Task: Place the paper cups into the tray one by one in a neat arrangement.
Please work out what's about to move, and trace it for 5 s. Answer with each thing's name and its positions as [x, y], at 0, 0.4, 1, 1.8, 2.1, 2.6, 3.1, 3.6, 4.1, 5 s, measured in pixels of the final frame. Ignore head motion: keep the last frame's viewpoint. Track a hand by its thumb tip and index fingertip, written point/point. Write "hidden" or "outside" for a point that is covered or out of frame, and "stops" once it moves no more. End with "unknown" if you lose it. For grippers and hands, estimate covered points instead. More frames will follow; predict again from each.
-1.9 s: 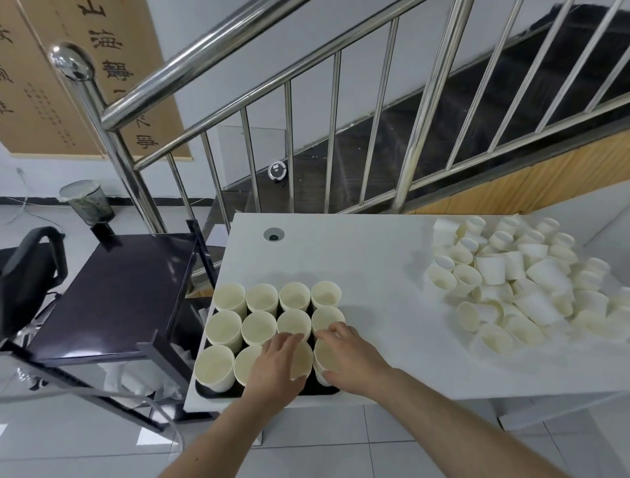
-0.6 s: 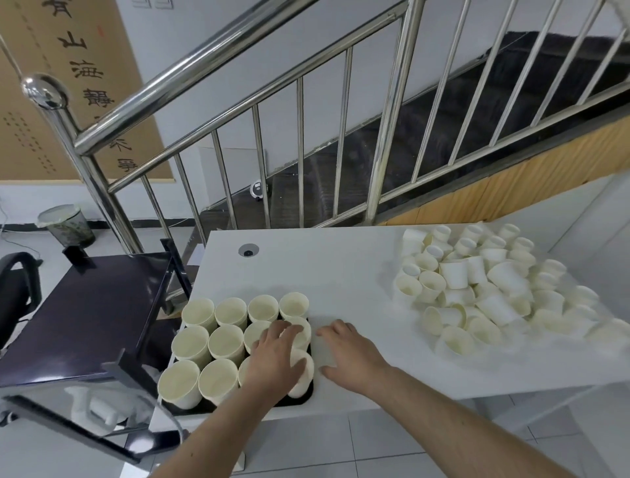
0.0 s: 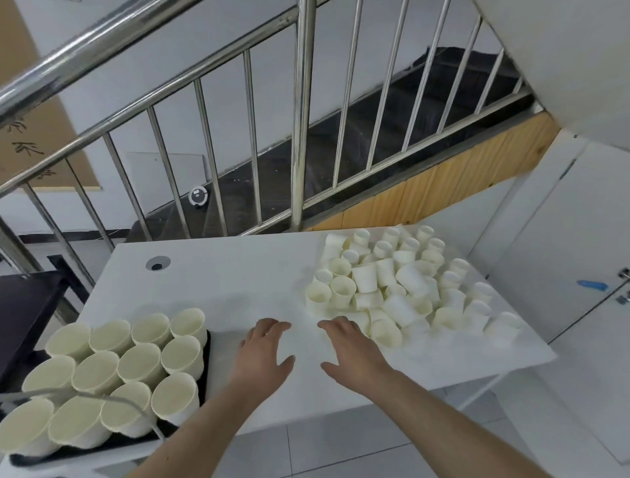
white paper cup: [318, 297] [318, 297] [318, 297] [320, 295] [319, 295] [321, 290] [302, 301] [236, 347] [94, 373] [11, 419]
white paper cup: [343, 291] [343, 291] [343, 291] [337, 287] [337, 287] [341, 282] [330, 288] [281, 334] [157, 360] [67, 410]
left hand: [292, 351]/[289, 320] [316, 312]/[311, 286] [327, 297]/[318, 271] [324, 297]/[318, 271] [323, 298]/[317, 272] [323, 295]/[319, 269] [307, 310]/[300, 276] [250, 357]/[235, 318] [111, 382]/[96, 340] [24, 431]/[25, 380]
right hand: [322, 357]/[319, 317] [341, 318]/[338, 287] [342, 291]/[332, 270] [339, 294]/[331, 278] [344, 292]/[332, 274] [344, 285]/[335, 261] [332, 296]/[326, 265] [280, 347]/[271, 309] [153, 375]/[146, 335] [55, 427]/[57, 381]

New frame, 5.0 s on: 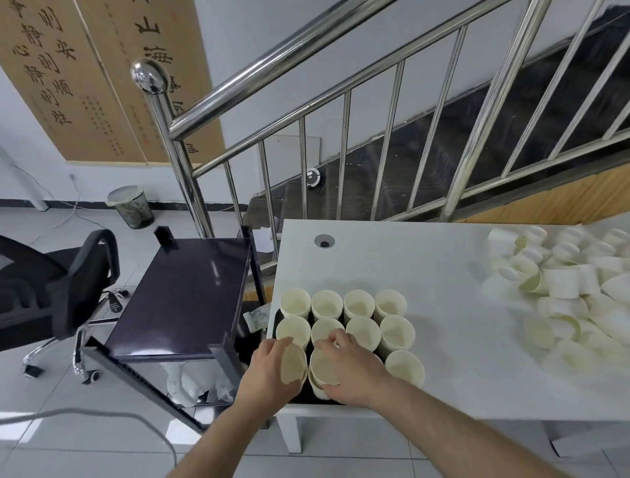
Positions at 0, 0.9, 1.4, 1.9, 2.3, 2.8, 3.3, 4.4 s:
white paper cup: [562, 282] [562, 282] [562, 282] [562, 282] [562, 282] [551, 279] [538, 267] [486, 278]
left hand: [301, 376]/[291, 333] [315, 363]/[303, 331] [450, 351]/[439, 318] [564, 348]/[550, 317] [552, 306]/[537, 282] [533, 279]/[518, 261] [552, 283]/[534, 252] [507, 279]/[487, 254]
right hand: [327, 378]/[315, 338] [333, 377]/[323, 341] [478, 356]/[471, 317] [599, 354]/[596, 317] [582, 306]/[586, 277] [560, 275]/[558, 258] [562, 267]/[552, 268] [538, 267]/[506, 253]

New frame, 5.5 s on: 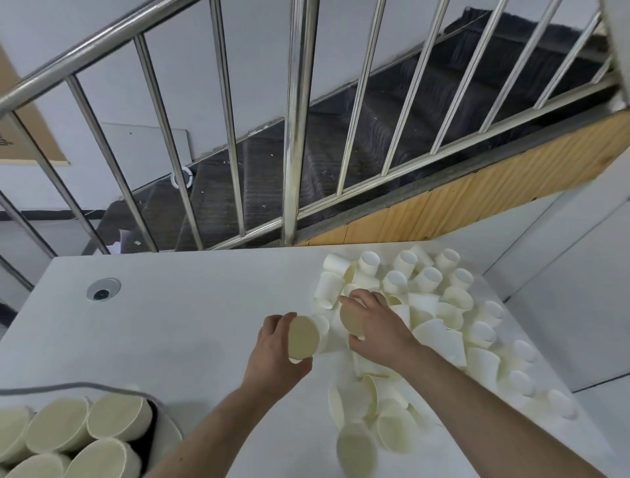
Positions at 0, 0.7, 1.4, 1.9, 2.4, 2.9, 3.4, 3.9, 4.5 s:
white paper cup: [302, 338] outside outside outside outside outside stops
white paper cup: [353, 316] [275, 450] outside outside outside outside outside stops
left hand: [309, 355]/[295, 312] outside/[190, 469] outside outside outside outside outside outside/[181, 474] [326, 452]/[316, 399]
right hand: [351, 331]/[339, 291] outside/[254, 418] outside outside outside outside outside outside/[220, 462] [358, 454]/[363, 392]

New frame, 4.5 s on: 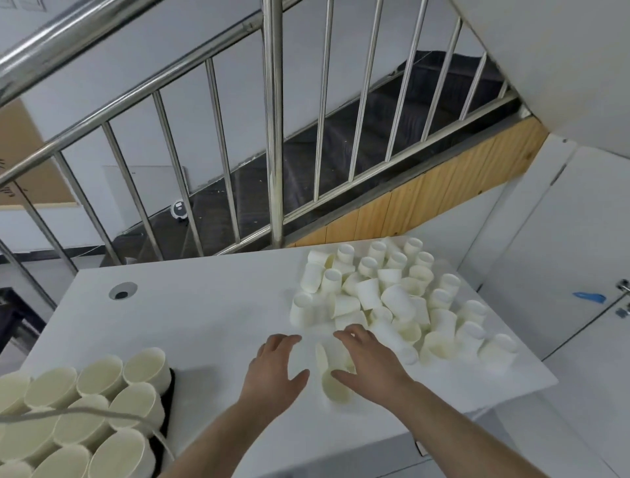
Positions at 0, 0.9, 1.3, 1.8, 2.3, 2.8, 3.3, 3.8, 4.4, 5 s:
white paper cup: [302, 309] [297, 310] [297, 294] [282, 305] [285, 310] [283, 311] [282, 313] [280, 312] [245, 370] [75, 432]
white paper cup: [344, 306] [344, 306] [344, 306] [337, 305] [338, 310] [310, 312] [306, 316] [305, 311] [286, 352] [149, 401]
left hand: [307, 365]/[298, 331] [285, 310]/[275, 287] [296, 292]/[275, 270] [290, 307]/[282, 282] [289, 312]/[285, 287] [286, 314]/[282, 288] [284, 317]/[280, 291] [283, 319]/[278, 291] [253, 382]/[244, 340] [92, 446]/[80, 393]
right hand: [331, 365]/[334, 325] [298, 307]/[292, 292] [303, 279]/[297, 277] [327, 298]/[324, 289] [336, 294]/[330, 290] [321, 298]/[307, 288] [306, 319]/[294, 295] [308, 315]/[295, 288] [289, 366]/[272, 327] [139, 426]/[124, 375]

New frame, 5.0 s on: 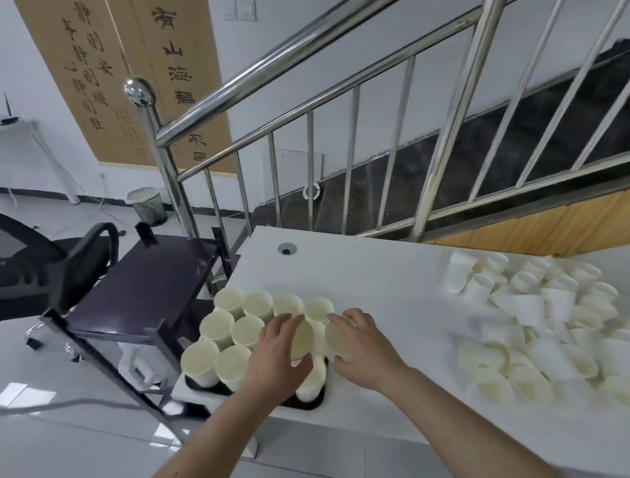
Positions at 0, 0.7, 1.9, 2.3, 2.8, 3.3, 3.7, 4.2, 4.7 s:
white paper cup: [300, 339] [188, 344] [198, 360] stops
white paper cup: [339, 337] [227, 343] [228, 364] stops
left hand: [309, 353]/[302, 312] [194, 353]/[194, 315] [214, 361]/[214, 325] [296, 354]/[297, 318] [444, 388]/[443, 347] [503, 385]/[498, 349] [508, 403]/[504, 365] [501, 404]/[498, 367] [504, 400]/[500, 363]
right hand: [337, 353]/[327, 311] [216, 357]/[217, 317] [228, 371]/[235, 331] [318, 360]/[321, 323] [477, 394]/[479, 353] [535, 392]/[525, 354] [527, 398]/[512, 361] [520, 395]/[512, 362] [525, 404]/[510, 365]

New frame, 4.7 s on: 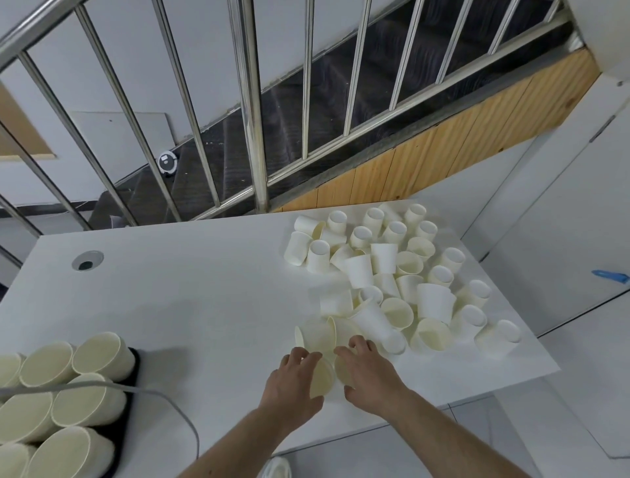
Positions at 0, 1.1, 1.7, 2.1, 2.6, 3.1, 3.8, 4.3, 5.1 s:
white paper cup: [319, 376] [270, 404] [117, 423] [33, 436] [31, 437] [58, 446] [67, 443] stops
white paper cup: [345, 367] [309, 400] [118, 444] [27, 460] [16, 463] [28, 472] [43, 470] hidden hidden
left hand: [322, 390]/[321, 347] [273, 430]/[266, 379] outside/[64, 419] outside outside outside outside [95, 449]/[97, 391] [307, 377]/[302, 337]
right hand: [346, 382]/[334, 343] [307, 417]/[295, 367] [114, 469]/[112, 402] outside/[20, 416] outside/[11, 426] outside/[25, 424] outside/[46, 428] [147, 440]/[149, 388] [338, 368]/[332, 326]

